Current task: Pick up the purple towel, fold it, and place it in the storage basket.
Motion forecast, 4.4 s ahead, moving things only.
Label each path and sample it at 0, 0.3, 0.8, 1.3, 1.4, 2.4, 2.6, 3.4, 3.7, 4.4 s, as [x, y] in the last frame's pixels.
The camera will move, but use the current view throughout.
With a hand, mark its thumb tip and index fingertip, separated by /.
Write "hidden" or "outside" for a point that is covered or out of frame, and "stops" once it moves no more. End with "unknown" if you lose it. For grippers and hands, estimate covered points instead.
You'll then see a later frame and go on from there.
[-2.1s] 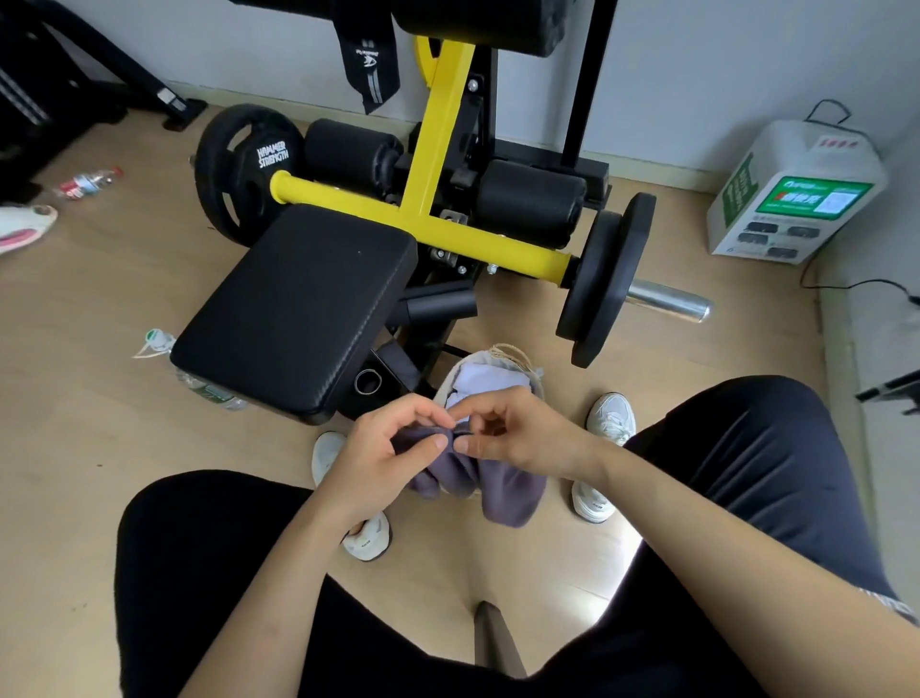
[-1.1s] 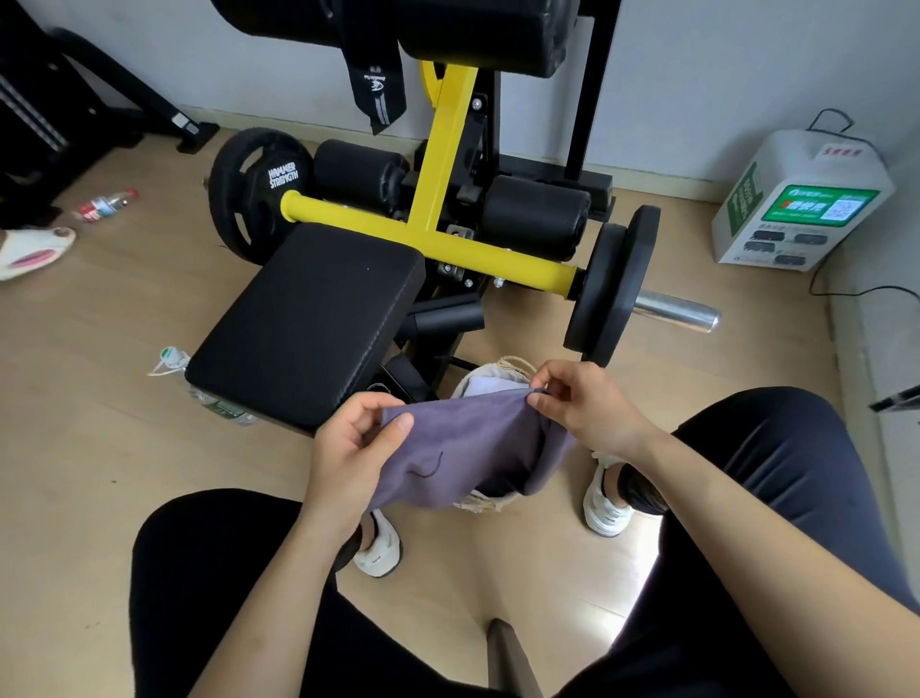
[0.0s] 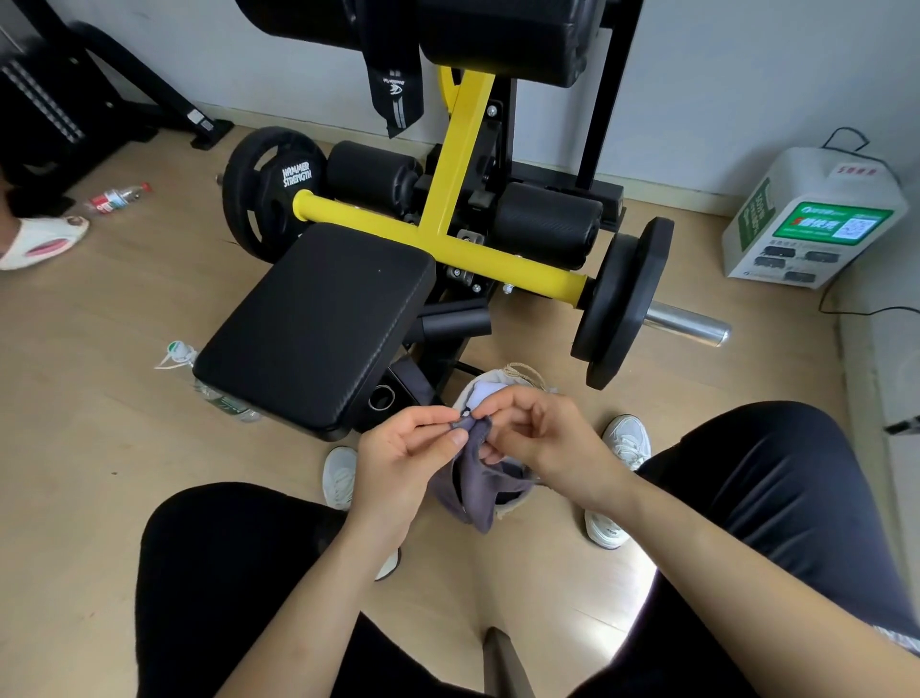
purple towel: [471, 472] [477, 483] [472, 490] [479, 484] [477, 488] [455, 439] [458, 440] [464, 433] [464, 439] [472, 436]
left hand: [458, 438]/[457, 416] [458, 438]/[461, 426] [471, 448]/[470, 422] [458, 453]/[464, 436] [451, 448]/[456, 437] [350, 403]/[351, 395] [342, 400]/[341, 391] [358, 403]/[357, 396] [362, 405]/[360, 397] [364, 405]/[364, 396]
right hand: [491, 431]/[478, 417] [478, 436]/[478, 431] [471, 437]/[473, 427] [477, 452]/[478, 449] [482, 456]/[485, 452] [584, 413]/[576, 400] [594, 410]/[583, 399] [597, 398]/[593, 388] [607, 398]/[593, 402] [611, 391]/[597, 391]

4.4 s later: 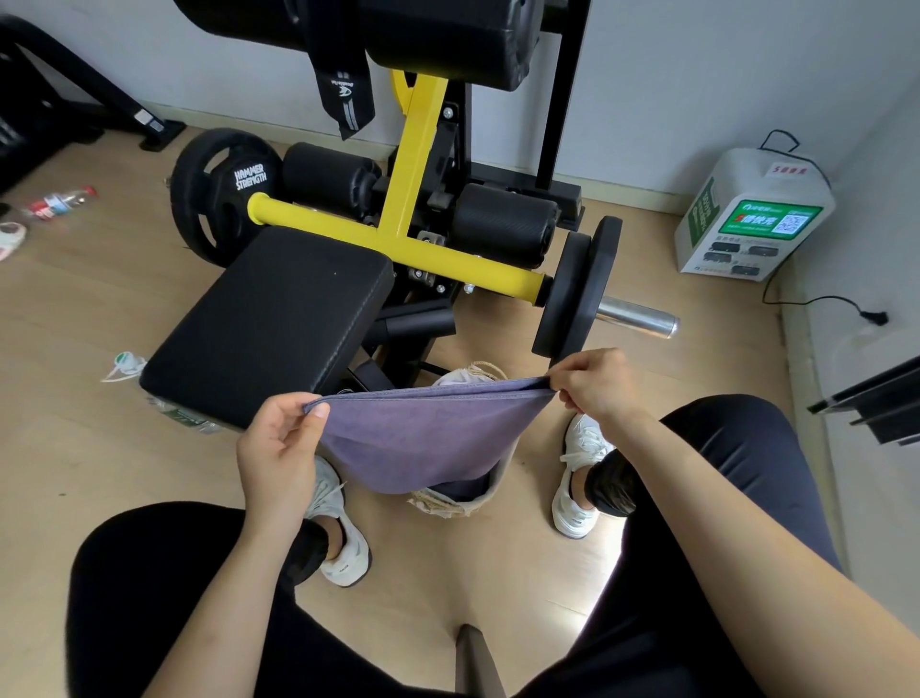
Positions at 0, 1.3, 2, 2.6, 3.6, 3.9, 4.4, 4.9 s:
purple towel: [427, 435] [437, 414] [435, 427] [437, 452] [438, 449] [444, 449] [437, 461] [438, 438]
left hand: [317, 409]/[316, 400] [314, 402]/[313, 395] [421, 423]/[419, 418] [424, 435]/[423, 419] [381, 431]/[383, 423] [392, 432]/[393, 425] [425, 435]/[427, 424] [367, 415]/[370, 408]
right hand: [563, 384]/[548, 385] [547, 348]/[546, 356] [458, 408]/[459, 407] [479, 408]/[455, 398] [485, 429]/[488, 419] [498, 426]/[499, 420] [458, 458]/[441, 421] [467, 398]/[476, 403]

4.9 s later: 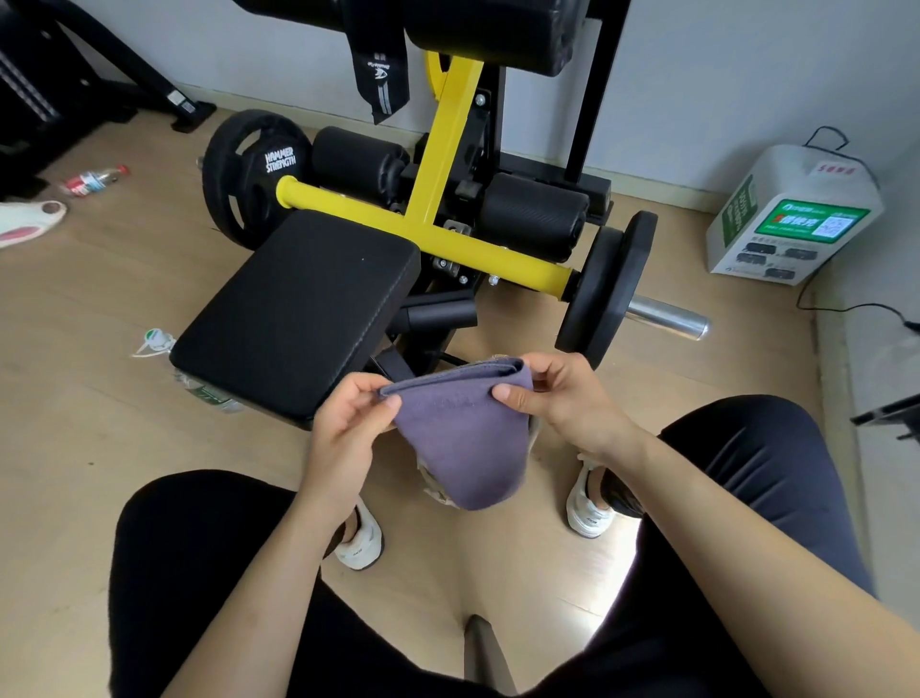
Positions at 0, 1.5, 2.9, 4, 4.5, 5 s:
purple towel: [464, 429] [423, 398] [456, 413] [465, 413] [454, 414] [457, 430]
left hand: [395, 402]/[397, 395] [300, 363]/[312, 366] [470, 416]/[447, 405] [401, 410]/[408, 389] [422, 433]/[415, 371] [456, 466]/[445, 383]
right hand: [496, 390]/[504, 395] [537, 411]/[536, 402] [470, 426]/[450, 390] [519, 367]/[515, 331] [494, 440]/[481, 356] [470, 466]/[472, 362]

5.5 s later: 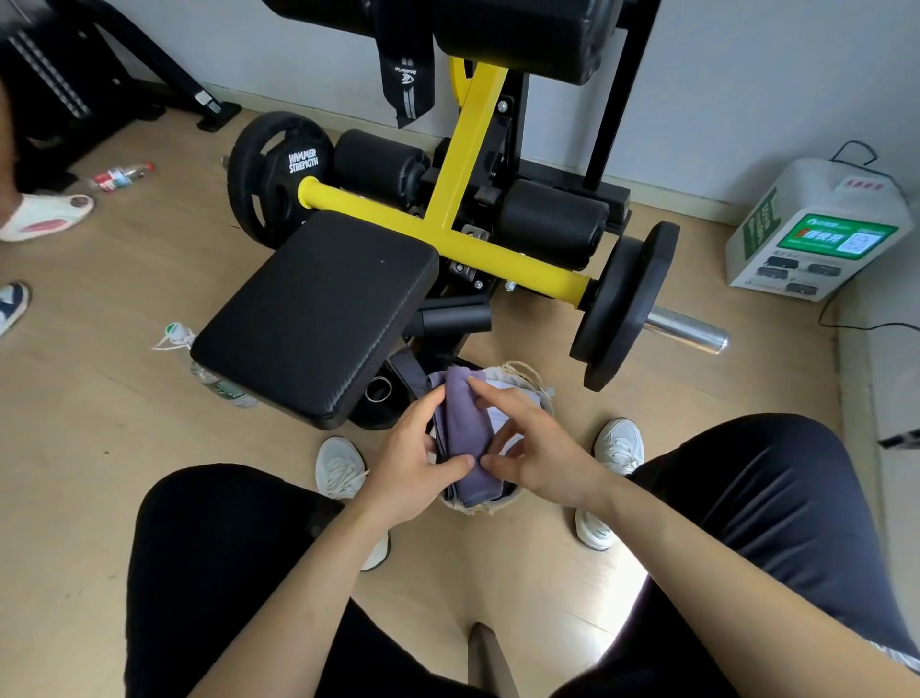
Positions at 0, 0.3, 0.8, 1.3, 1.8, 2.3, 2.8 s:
purple towel: [469, 435] [484, 428] [468, 452] [483, 474] [495, 424] [482, 441] [485, 451]
left hand: [471, 459]/[459, 383] [471, 457]/[456, 379] [440, 451]/[452, 440] [450, 450]/[447, 449] [470, 416]/[466, 412] [464, 435]/[453, 428] [471, 452]/[481, 409]
right hand: [483, 456]/[471, 376] [470, 464]/[474, 373] [478, 491]/[466, 388] [509, 488]/[517, 463] [517, 433]/[521, 415] [505, 455]/[510, 435] [500, 455]/[505, 425]

